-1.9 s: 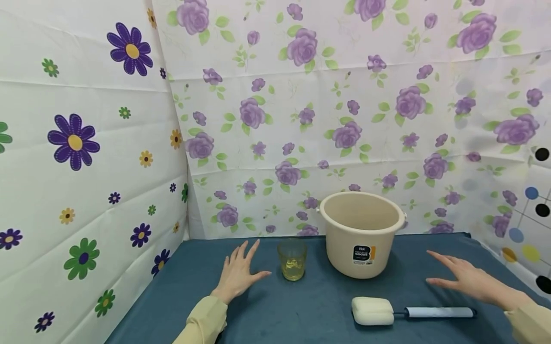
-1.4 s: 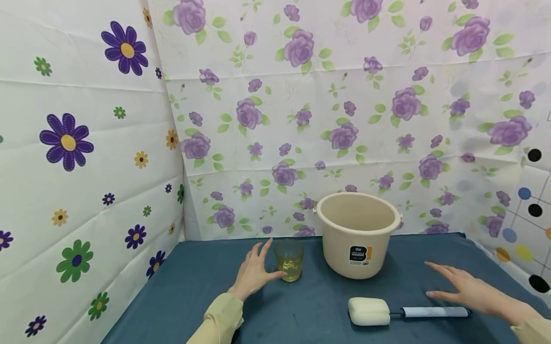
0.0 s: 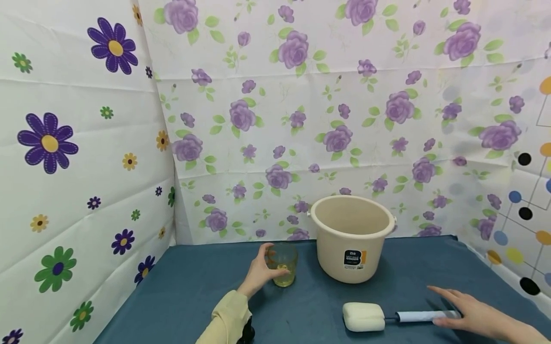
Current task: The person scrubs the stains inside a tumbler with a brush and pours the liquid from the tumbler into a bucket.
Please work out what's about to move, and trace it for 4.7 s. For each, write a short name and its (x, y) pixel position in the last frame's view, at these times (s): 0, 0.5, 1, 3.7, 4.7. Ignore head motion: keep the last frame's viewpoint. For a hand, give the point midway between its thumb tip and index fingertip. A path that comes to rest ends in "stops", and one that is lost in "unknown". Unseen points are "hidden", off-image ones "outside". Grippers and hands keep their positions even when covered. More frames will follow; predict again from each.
translucent yellow-green tumbler: (282, 267) (283, 266) (282, 271) (282, 308) (287, 303)
sponge brush with light blue handle: (403, 316) (403, 316) (403, 316) (402, 307) (402, 290)
left hand: (278, 254) (278, 254) (278, 259) (278, 292) (286, 289)
right hand: (426, 299) (426, 304) (429, 311) (434, 293) (432, 277)

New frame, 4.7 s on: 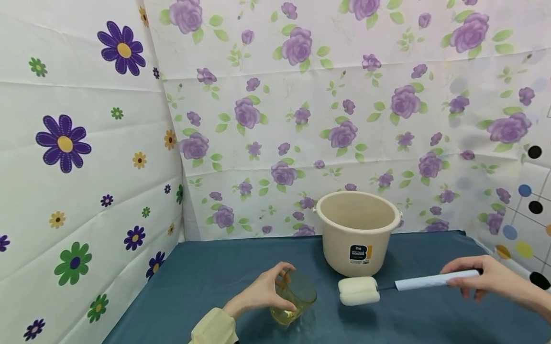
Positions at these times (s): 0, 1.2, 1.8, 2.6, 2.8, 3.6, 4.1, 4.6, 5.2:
sponge brush with light blue handle: (407, 285) (373, 276) (357, 279) stops
left hand: (292, 283) (301, 282) (305, 284) stops
right hand: (438, 271) (405, 263) (386, 268) (389, 280) (390, 281) (385, 279) (383, 274) stops

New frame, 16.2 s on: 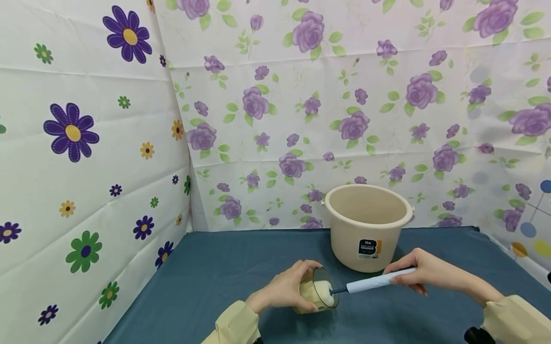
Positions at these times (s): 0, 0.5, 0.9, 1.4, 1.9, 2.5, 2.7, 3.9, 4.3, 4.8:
sponge brush with light blue handle: (357, 286) (357, 281) (360, 281) (362, 282) (364, 278) (365, 277) (365, 274) (374, 272) (376, 270) (379, 277)
right hand: (382, 273) (383, 268) (385, 269) (389, 269) (391, 265) (392, 263) (393, 260) (403, 257) (403, 255) (406, 261)

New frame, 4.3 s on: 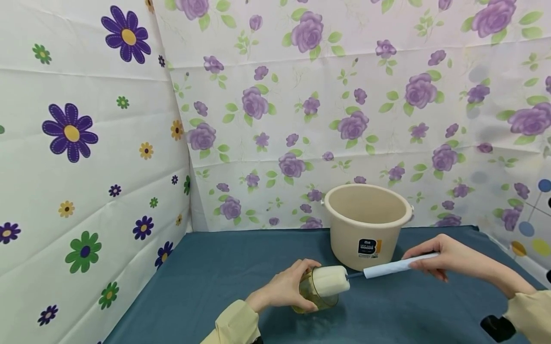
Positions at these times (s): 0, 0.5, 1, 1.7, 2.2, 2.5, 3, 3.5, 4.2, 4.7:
sponge brush with light blue handle: (375, 271) (378, 279) (374, 273) (378, 277) (372, 275) (372, 272) (371, 280) (367, 276) (367, 278) (364, 281)
right hand: (402, 257) (405, 262) (403, 258) (406, 261) (400, 259) (399, 258) (398, 264) (394, 263) stops

